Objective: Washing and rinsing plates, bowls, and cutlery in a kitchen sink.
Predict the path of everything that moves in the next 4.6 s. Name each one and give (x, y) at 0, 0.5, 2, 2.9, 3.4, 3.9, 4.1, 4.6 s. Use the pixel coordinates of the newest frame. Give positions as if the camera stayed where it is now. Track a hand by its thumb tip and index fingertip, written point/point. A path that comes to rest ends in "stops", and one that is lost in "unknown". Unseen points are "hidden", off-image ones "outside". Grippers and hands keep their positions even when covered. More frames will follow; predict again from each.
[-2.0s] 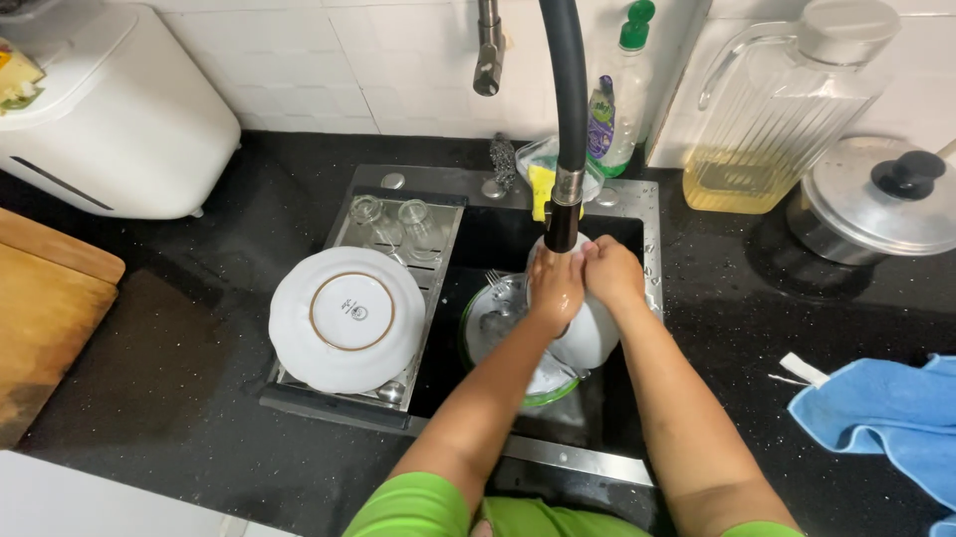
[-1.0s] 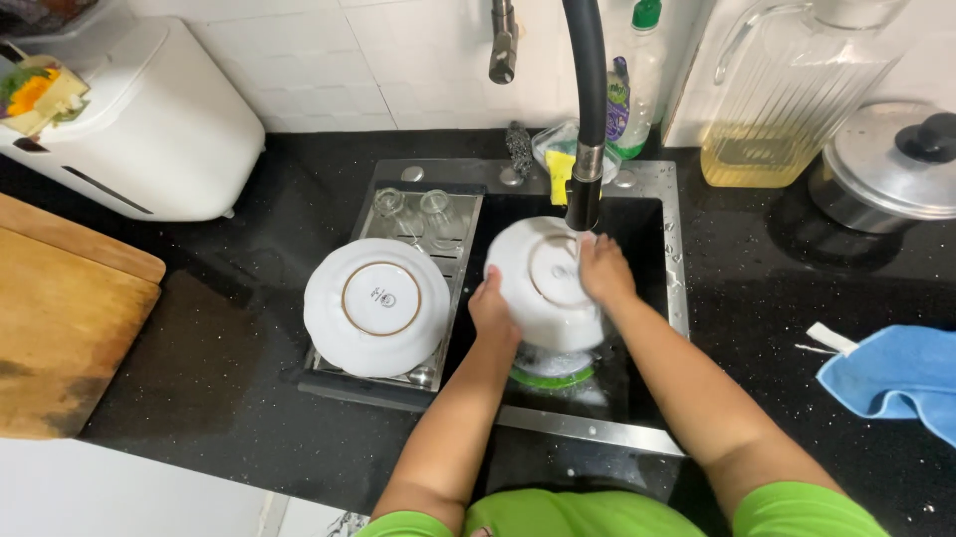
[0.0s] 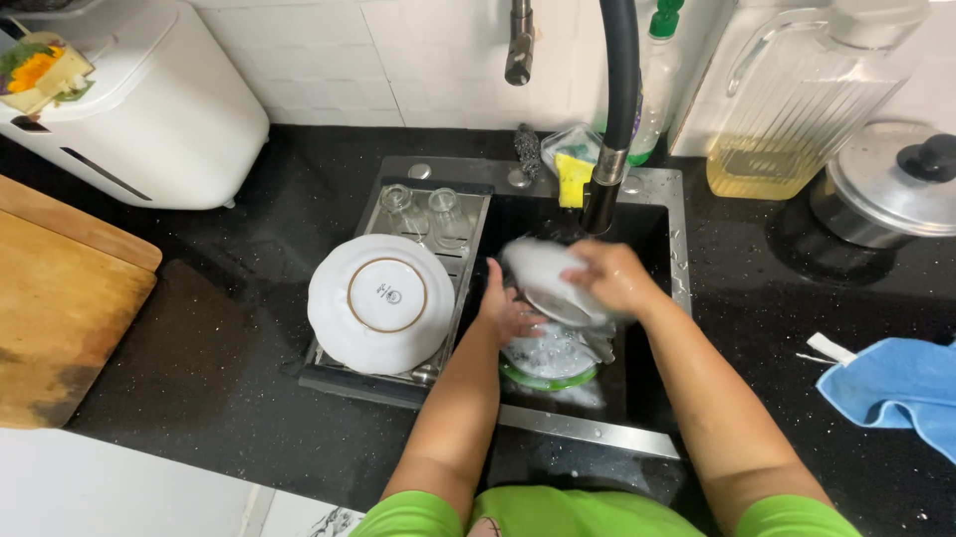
white plate with black floral pattern: (556, 282) (575, 311) (547, 286) (547, 278) (574, 270) (559, 288) (568, 296) (559, 278)
left hand: (491, 260)/(521, 290) (514, 290)/(541, 281) (500, 288)/(515, 289) (499, 282)/(511, 272) (529, 299)/(523, 282) (506, 279)/(526, 277) (512, 279)/(526, 276) (498, 265)/(507, 264)
right hand: (569, 264)/(577, 245) (577, 295)/(588, 275) (533, 292)/(546, 252) (571, 303)/(569, 259) (623, 265)/(641, 230) (560, 276)/(581, 236) (516, 298)/(528, 259) (581, 265)/(579, 262)

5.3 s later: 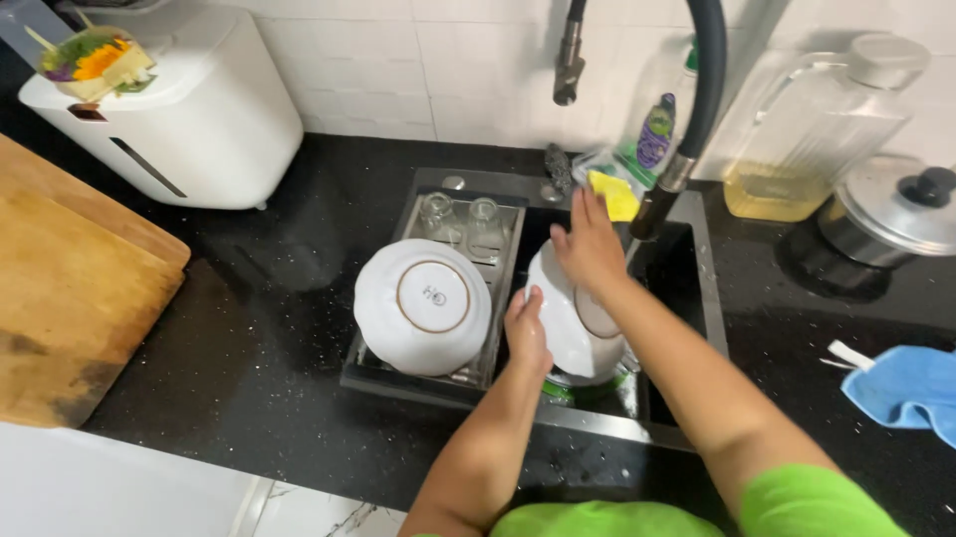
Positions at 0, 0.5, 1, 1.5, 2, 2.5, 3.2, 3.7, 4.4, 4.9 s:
white plate with black floral pattern: (577, 313) (575, 292) (458, 267) (424, 294) (418, 295) (394, 297) (401, 300) (419, 304) stops
white plate with black floral pattern: (577, 354) (577, 354) (577, 354) (577, 354) (577, 354) (577, 354) (577, 354) (577, 354) (577, 323) (574, 320)
left hand: (536, 289)/(537, 282) (535, 285)/(541, 284) (402, 280)/(399, 267) (371, 291)/(373, 284) (374, 289)/(365, 291) (351, 294)/(300, 286) (355, 302)/(329, 290) (449, 295)/(425, 271) (550, 307)/(545, 292) (541, 303)/(543, 293)
right hand: (555, 231)/(579, 189) (531, 133)/(568, 69) (493, 258)/(513, 213) (438, 303)/(474, 242) (432, 306)/(466, 254) (411, 312)/(443, 255) (435, 313)/(453, 257) (564, 366)/(572, 358) (595, 389)/(580, 372) (604, 386)/(588, 368)

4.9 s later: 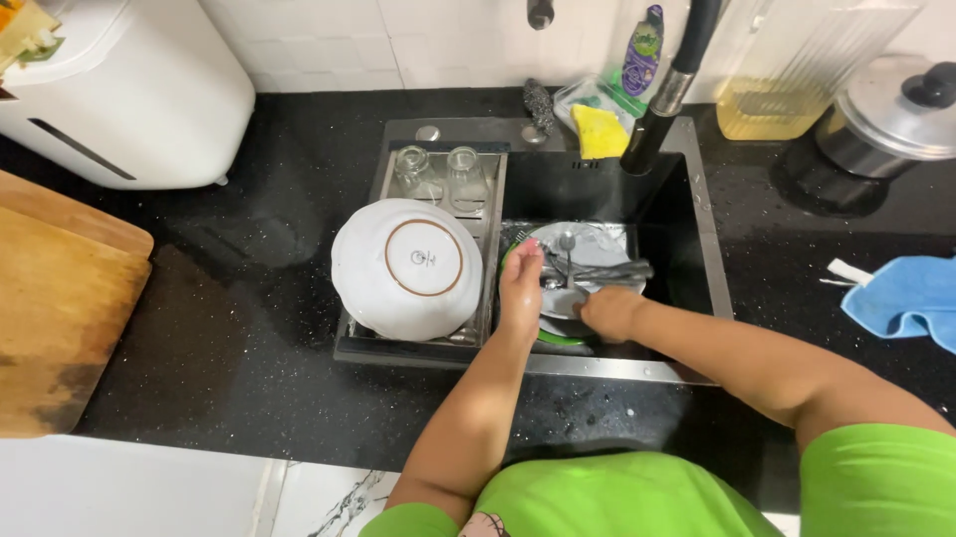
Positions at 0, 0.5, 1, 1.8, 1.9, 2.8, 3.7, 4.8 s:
white plate with black floral pattern: (580, 273) (581, 273) (563, 244) (586, 222) (597, 222) (659, 218) (692, 230) (709, 219)
yellow sponge: (599, 131) (599, 131) (586, 123) (579, 240) (559, 255) (577, 214) (622, 205) (568, 238)
left hand: (536, 255)/(537, 243) (526, 246)/(558, 263) (554, 281)/(571, 267) (557, 286)/(552, 247) (558, 287)/(556, 250) (569, 296)/(565, 244) (572, 298)/(569, 246) (580, 296)/(573, 243)
right hand: (606, 332)/(589, 315) (619, 274)/(593, 256) (593, 171)/(586, 113) (608, 245)/(598, 235) (577, 286)/(574, 277) (587, 234)/(588, 220) (613, 222)/(614, 212) (603, 249)/(602, 222)

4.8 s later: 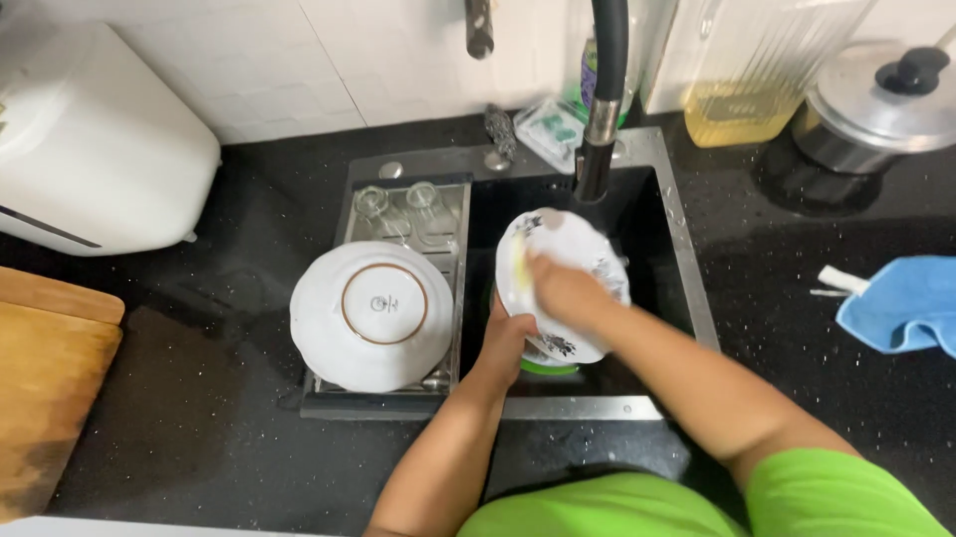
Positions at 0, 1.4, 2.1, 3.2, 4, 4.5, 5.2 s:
white plate with black floral pattern: (562, 285) (546, 269) (554, 273) (546, 263) (559, 282) stops
yellow sponge: (521, 267) (515, 282) (529, 259) (527, 299) (523, 241) (554, 299) (550, 213)
left hand: (533, 328)/(526, 272) (521, 319)/(515, 267) (503, 280)/(514, 263) (487, 277)/(504, 264) (493, 278)/(515, 269) stops
right hand: (562, 273)/(560, 245) (541, 295)/(526, 264) (538, 277)/(539, 258) (545, 298)/(529, 283) (540, 266)/(534, 246) (541, 297)/(523, 275) (571, 235)/(575, 215)

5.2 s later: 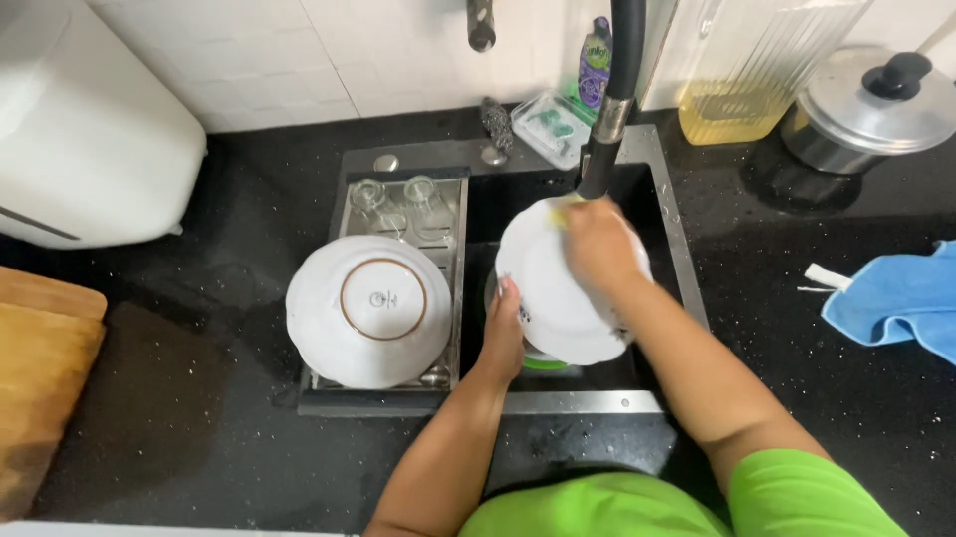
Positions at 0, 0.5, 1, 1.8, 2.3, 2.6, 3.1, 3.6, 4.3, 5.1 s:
white plate with black floral pattern: (572, 280) (551, 275) (555, 278) (539, 291) (553, 294) (557, 290) (556, 299) (541, 281) (555, 291) (554, 297)
yellow sponge: (562, 215) (550, 272) (533, 267) (504, 259) (546, 233) (564, 218) (539, 232) (537, 231) (535, 230) (536, 251)
left hand: (506, 279)/(527, 266) (495, 280)/(514, 265) (504, 280)/(491, 260) (499, 280)/(512, 273) (512, 281)/(522, 296) (505, 276)/(525, 284) (516, 280)/(531, 280) (483, 271)/(503, 264) (511, 280)/(528, 284) (509, 283)/(529, 284)
right hand: (583, 238)/(587, 217) (554, 292)/(551, 270) (581, 251)/(577, 230) (528, 283)/(512, 257) (563, 236)/(572, 226) (568, 229)/(573, 226) (550, 266)/(548, 255) (573, 241)/(576, 229) (556, 261)/(554, 243) (542, 280)/(546, 269)

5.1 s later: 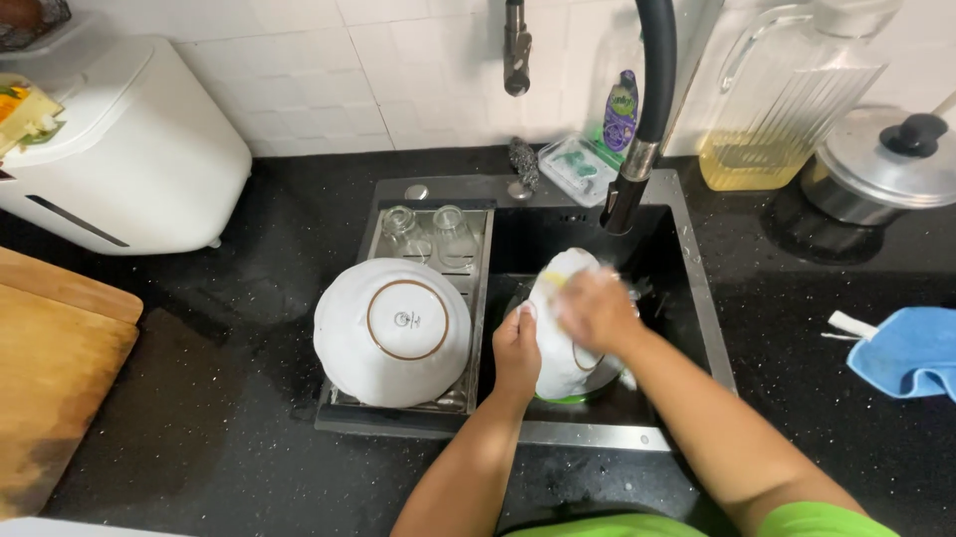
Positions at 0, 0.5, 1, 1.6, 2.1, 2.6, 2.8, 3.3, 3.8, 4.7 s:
white plate with black floral pattern: (571, 324) (571, 320) (571, 324) (570, 322) (580, 318) (580, 324) (575, 327) (572, 320) (574, 317) (554, 302)
yellow sponge: (554, 279) (593, 274) (563, 274) (576, 259) (618, 257) (601, 253) (537, 288) (588, 253) (575, 249) (586, 243)
left hand: (527, 309)/(546, 311) (532, 309)/(546, 320) (527, 306)/(544, 310) (527, 308)/(541, 316) (548, 322)/(549, 313) (547, 323)/(548, 315) (546, 321)/(550, 313) (541, 313)/(546, 307) (542, 313)/(545, 308) (493, 299)/(500, 285)
right hand: (559, 307)/(563, 297) (596, 267)/(587, 251) (571, 297)/(565, 292) (586, 264)/(577, 247) (610, 245)/(601, 244) (608, 258)/(601, 249) (591, 264)/(602, 249) (597, 274)/(604, 254) (589, 291)/(599, 263) (599, 271)/(606, 246)

